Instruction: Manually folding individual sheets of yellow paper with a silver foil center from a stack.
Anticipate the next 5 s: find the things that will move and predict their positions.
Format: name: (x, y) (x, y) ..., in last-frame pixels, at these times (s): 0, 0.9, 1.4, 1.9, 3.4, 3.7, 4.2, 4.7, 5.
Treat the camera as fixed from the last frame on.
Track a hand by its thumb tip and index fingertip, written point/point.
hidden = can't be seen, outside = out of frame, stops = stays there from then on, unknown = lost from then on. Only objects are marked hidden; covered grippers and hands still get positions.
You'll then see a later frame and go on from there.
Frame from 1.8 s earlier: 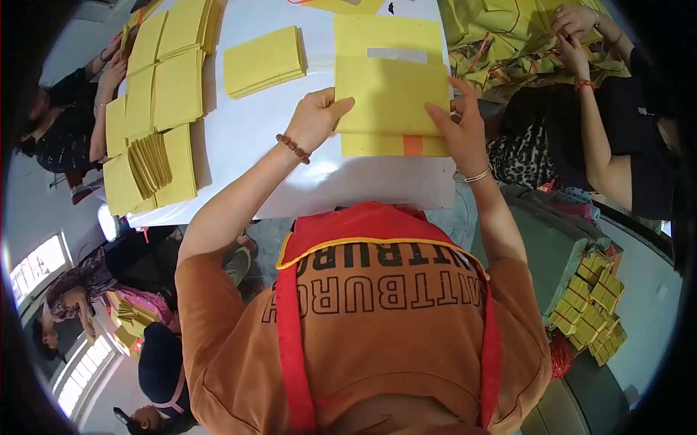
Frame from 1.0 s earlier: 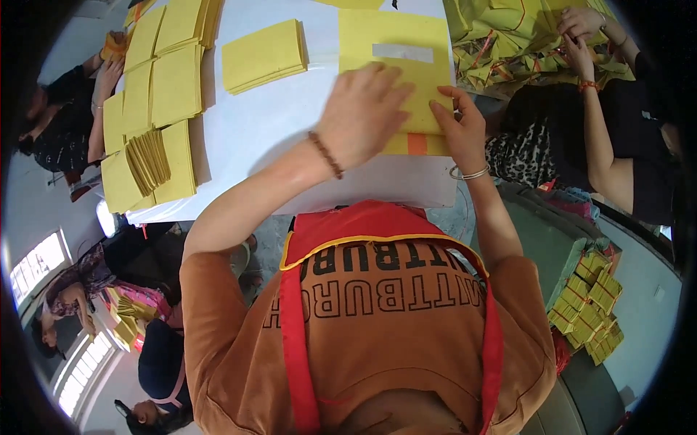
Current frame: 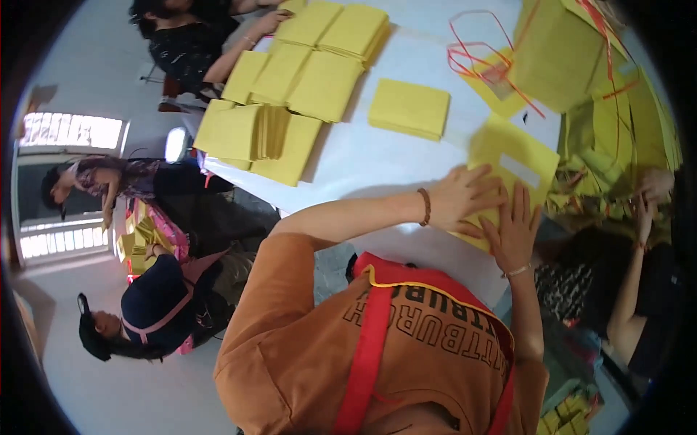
yellow paper sheet with silver foil: (499, 198) (514, 181) (414, 96) (410, 104) stops
left hand: (482, 232)/(503, 195) (516, 214)/(513, 209) (400, 102)/(414, 84) (405, 125)/(415, 108) (478, 227)/(481, 217) (480, 212)/(474, 209) (479, 210)/(475, 212) (474, 210)/(475, 207) (462, 193)/(481, 188)
right hand: (484, 221)/(505, 188) (549, 216)/(569, 194) (507, 231)/(522, 202) unknown

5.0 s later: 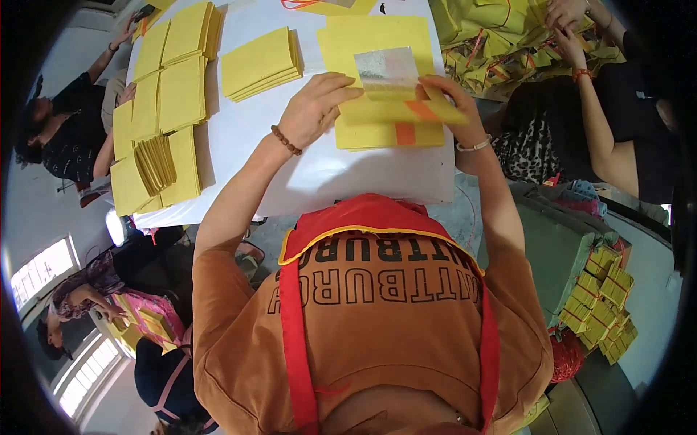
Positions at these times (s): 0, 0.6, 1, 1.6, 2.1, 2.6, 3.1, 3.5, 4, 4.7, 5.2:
yellow paper sheet with silver foil: (384, 76) (385, 88) (381, 90) (384, 89) (381, 87) (382, 87) (358, 43) (260, 59) (264, 62) (255, 60) (255, 60)
left hand: (340, 108)/(356, 92) (344, 111)/(347, 113) (345, 102)/(337, 101) (396, 133)/(403, 96) (378, 127)/(387, 88) (370, 129)/(394, 91) (320, 62)/(333, 39) (254, 79)/(259, 62) (281, 92)/(266, 63) (373, 139)/(378, 116) (374, 123)/(369, 124)
right hand: (428, 103)/(422, 87) (429, 96)/(433, 73) (421, 95)/(426, 80) (422, 95)/(426, 81) (376, 149)/(372, 104) (389, 140)/(387, 96) (502, 87)/(489, 67) (450, 108)/(445, 91) (443, 102)/(440, 88) (421, 107)/(420, 99) unknown

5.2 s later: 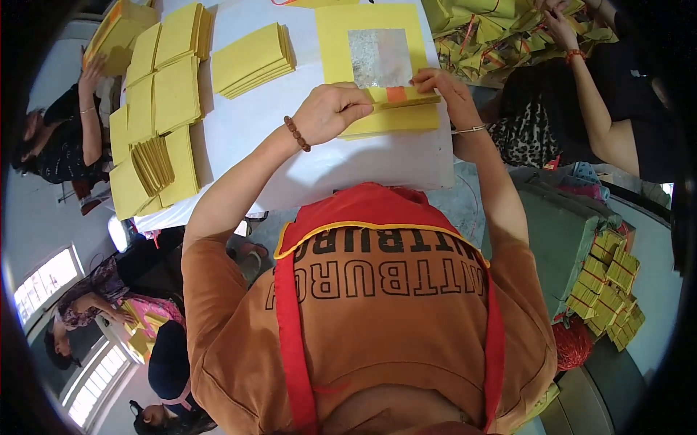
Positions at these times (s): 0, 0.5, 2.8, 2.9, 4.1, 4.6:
yellow paper sheet with silver foil: (375, 58) (375, 57) (381, 74) (380, 74) (379, 57) (244, 53)
left hand: (368, 109)/(363, 111) (366, 105)/(362, 108) (391, 104)/(400, 81) (391, 104)/(400, 81) (375, 82)/(384, 65) (244, 65)/(247, 50)

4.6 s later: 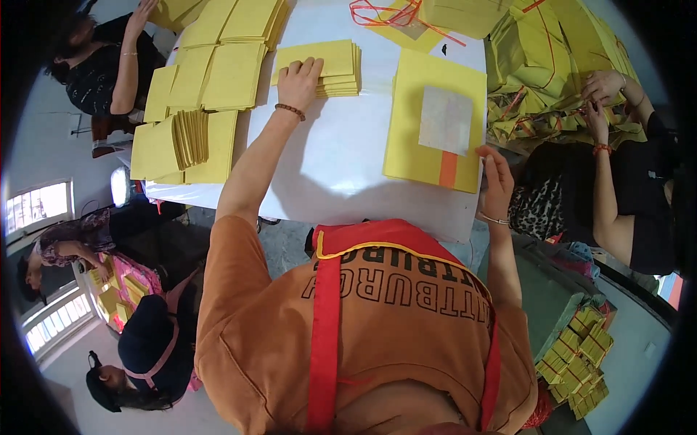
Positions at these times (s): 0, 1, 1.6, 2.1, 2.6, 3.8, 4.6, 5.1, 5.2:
left hand: (311, 71)/(319, 58) (313, 92)/(324, 65) (413, 179)/(425, 160) (418, 162)/(414, 158) (414, 161)/(413, 159) (387, 149)/(391, 143) (399, 123)/(387, 111) (395, 120)/(381, 100) (395, 118)/(383, 93)
right hand: (489, 160)/(484, 147) (471, 162)/(470, 152) (470, 156)/(464, 150) (479, 150)/(463, 151) (488, 149)/(463, 151) (465, 169)/(466, 157) (464, 133)/(470, 124) stops

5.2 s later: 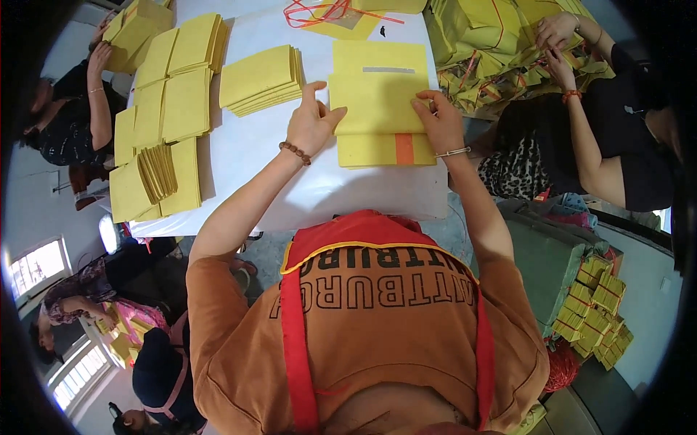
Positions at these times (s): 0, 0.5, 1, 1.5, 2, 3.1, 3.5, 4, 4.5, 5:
yellow paper sheet with silver foil: (380, 103) (380, 105) (381, 104) (384, 104) (325, 29) (266, 73) (262, 68) (258, 73) stops
left hand: (341, 110)/(326, 88) (396, 159)/(399, 119) (375, 133)/(383, 104) (381, 134)/(394, 107) (293, 57)/(307, 32) (266, 102)/(269, 74) (262, 99)/(267, 65) (373, 163)/(379, 137) (376, 148)/(373, 145) (372, 144)/(368, 144)
right hand: (416, 103)/(422, 99) (413, 109)/(422, 95) (379, 164)/(388, 122) (398, 148)/(401, 115) (448, 137)/(450, 112) (418, 145)/(415, 129) (422, 135)/(421, 124) (425, 128)/(418, 125) unknown

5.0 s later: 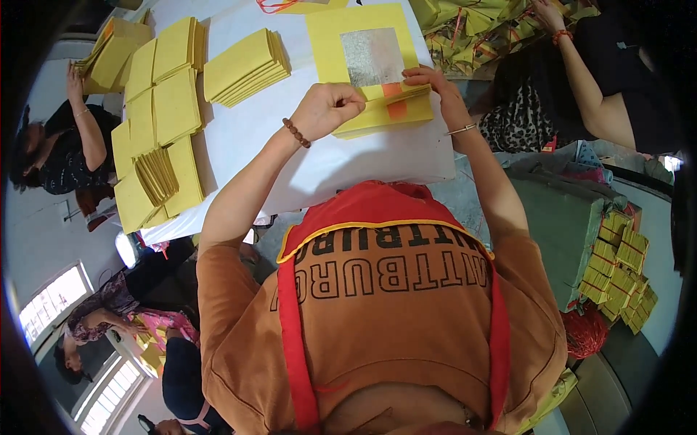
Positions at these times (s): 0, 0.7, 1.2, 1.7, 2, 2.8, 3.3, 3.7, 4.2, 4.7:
yellow paper sheet with silver foil: (366, 57) (367, 54) (377, 89) (372, 76) (374, 77) (373, 76) (377, 76) (378, 54) (242, 56) (247, 68)
left hand: (359, 107)/(356, 108) (329, 101)/(341, 79) (334, 132)/(345, 114) (333, 81)/(328, 88) (334, 77)/(320, 76) (384, 99)/(384, 69) (369, 109)/(377, 82) (342, 68)/(359, 49) (237, 71)/(239, 51) (263, 88)/(251, 66)
right hand: (436, 67)/(408, 84) (412, 88)/(406, 74) (423, 119)/(413, 106) (408, 78)/(410, 60) (409, 80)/(409, 62) (388, 89)/(391, 54) (393, 88)/(392, 56) (461, 52)/(453, 43) (431, 72)/(425, 62) (428, 77)/(423, 68)

